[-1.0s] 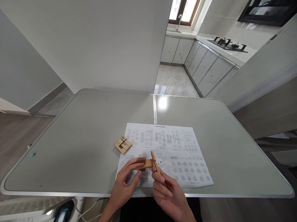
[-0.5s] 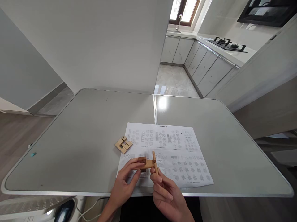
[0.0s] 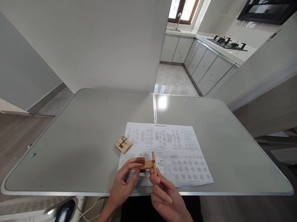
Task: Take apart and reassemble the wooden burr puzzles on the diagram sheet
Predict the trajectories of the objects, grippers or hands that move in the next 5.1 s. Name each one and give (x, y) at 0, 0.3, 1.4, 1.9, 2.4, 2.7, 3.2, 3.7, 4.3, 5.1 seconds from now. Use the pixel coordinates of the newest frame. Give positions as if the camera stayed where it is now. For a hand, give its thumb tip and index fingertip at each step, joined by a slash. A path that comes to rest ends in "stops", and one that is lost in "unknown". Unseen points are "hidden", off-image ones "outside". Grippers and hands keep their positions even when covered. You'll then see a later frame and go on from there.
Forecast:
dark wooden cross puzzle: (147, 165) (146, 166) (143, 166) (146, 164) (147, 169) (150, 170) (153, 171) (154, 173) (154, 173) (159, 166)
left hand: (138, 170)/(142, 167) (137, 170)/(141, 167) (138, 164)/(137, 161) (137, 158)/(138, 155) (144, 160)/(145, 159) (148, 161)/(146, 160) (146, 157)/(154, 159) (146, 157)/(155, 162) (151, 158)/(159, 162) (150, 154)/(155, 156)
right hand: (157, 172)/(152, 173) (158, 170)/(152, 175) (143, 173)/(135, 180) (157, 162)/(155, 159) (156, 166)/(153, 168) (161, 164)/(156, 167) (162, 165)/(157, 167) (163, 168)/(157, 168) (160, 169)/(156, 169) (168, 168)/(166, 170)

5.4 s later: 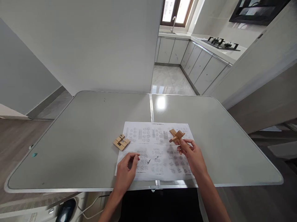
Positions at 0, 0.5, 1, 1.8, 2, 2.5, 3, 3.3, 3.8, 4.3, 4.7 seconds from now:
dark wooden cross puzzle: (177, 136) (185, 129) (184, 126) stops
light wooden burr puzzle: (122, 142) (122, 142) (122, 142) (122, 141) (122, 141) (145, 146) (163, 154) (161, 154) (152, 153) (155, 155) (157, 159)
light notched wooden block: hidden hidden hidden hidden hidden hidden hidden hidden (169, 153) (160, 166) (158, 159)
left hand: (138, 156)/(140, 157) (141, 159)/(143, 161) (141, 158)/(142, 160) (130, 143)/(118, 133) (130, 142)/(119, 132) (151, 149)/(145, 136) (168, 162)/(168, 143) (163, 163)/(159, 147) (157, 160)/(151, 144) (159, 166)/(155, 149) (160, 168)/(156, 150)
right hand: (181, 140)/(182, 142) (185, 131)/(191, 134) (181, 151)/(183, 149) (181, 156)/(179, 155) (181, 155)/(179, 155) (182, 155)/(179, 155) (182, 155)/(179, 155) (174, 160)/(172, 153) (169, 160)/(168, 157) (165, 169)/(161, 168) (165, 155)/(161, 162)

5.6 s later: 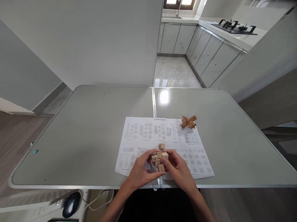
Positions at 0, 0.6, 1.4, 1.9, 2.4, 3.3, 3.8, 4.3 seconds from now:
light wooden burr puzzle: (160, 160) (159, 162) (151, 151) (155, 154) (158, 160) (159, 164) (174, 147) (194, 137)
light notched wooden block: (162, 147) (162, 147) (163, 150) (164, 156) hidden hidden hidden hidden
left hand: (165, 174)/(160, 153) (164, 174)/(160, 153) (157, 159)/(149, 143) (160, 164)/(153, 146) (163, 171)/(158, 151) (165, 178)/(161, 154) (164, 173)/(158, 147) (161, 166)/(162, 155)
right hand: (162, 157)/(161, 154) (163, 153)/(162, 159) (163, 157)/(163, 155) (168, 160)/(163, 154) (166, 162)/(163, 159) (165, 162)/(162, 168) (180, 149)/(176, 159) (190, 140)/(184, 140)

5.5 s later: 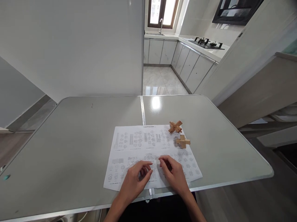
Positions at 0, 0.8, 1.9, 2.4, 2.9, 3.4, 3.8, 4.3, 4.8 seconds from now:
dark wooden cross puzzle: (175, 127) (175, 127) (168, 130) (148, 166) (149, 166) (149, 166) (149, 166) (148, 169) (149, 171)
left hand: (151, 170)/(153, 166) (151, 171)/(153, 167) (151, 173)/(153, 169) (156, 184)/(144, 153) (156, 179)/(147, 153) (156, 181)/(146, 152) (156, 183)/(146, 153) (157, 185)/(147, 158) (157, 188)/(147, 159)
right hand: (161, 161)/(158, 162) (161, 160)/(158, 163) (169, 133)/(171, 131) (157, 165)/(153, 162) (156, 165)/(152, 161) (157, 165)/(152, 161) (156, 165)/(153, 162) (154, 164)/(152, 162) (159, 165)/(155, 163)

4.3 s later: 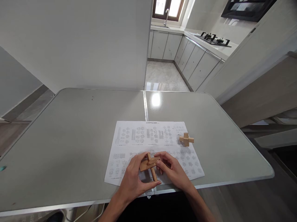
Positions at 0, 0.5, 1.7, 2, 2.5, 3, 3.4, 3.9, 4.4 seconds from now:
dark wooden slat with closed slot: hidden hidden (154, 188) (158, 177) (162, 167) (164, 154) (164, 146) (163, 149) (168, 148)
dark wooden slat with side notch: hidden hidden (158, 204) (158, 204) (152, 182) (150, 173) (158, 168) (157, 161) hidden
left hand: (159, 181)/(150, 154) (158, 184)/(150, 155) (147, 165)/(150, 159) (148, 165)/(149, 162) (157, 178)/(152, 188) (150, 176)/(144, 186) (155, 162)/(146, 174) (153, 156)/(146, 158) (168, 154)/(168, 148)
right hand: (157, 160)/(154, 158) (162, 161)/(158, 160) (153, 188)/(153, 174) (158, 176)/(156, 175) (158, 165)/(154, 160) unknown

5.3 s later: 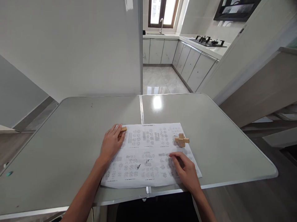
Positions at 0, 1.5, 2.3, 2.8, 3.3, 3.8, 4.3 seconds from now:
dark wooden slat with closed slot: (123, 129) (116, 134) stops
left hand: (124, 134)/(123, 126) (154, 133)/(157, 130) (137, 121)/(140, 119) (134, 122)/(137, 120) stops

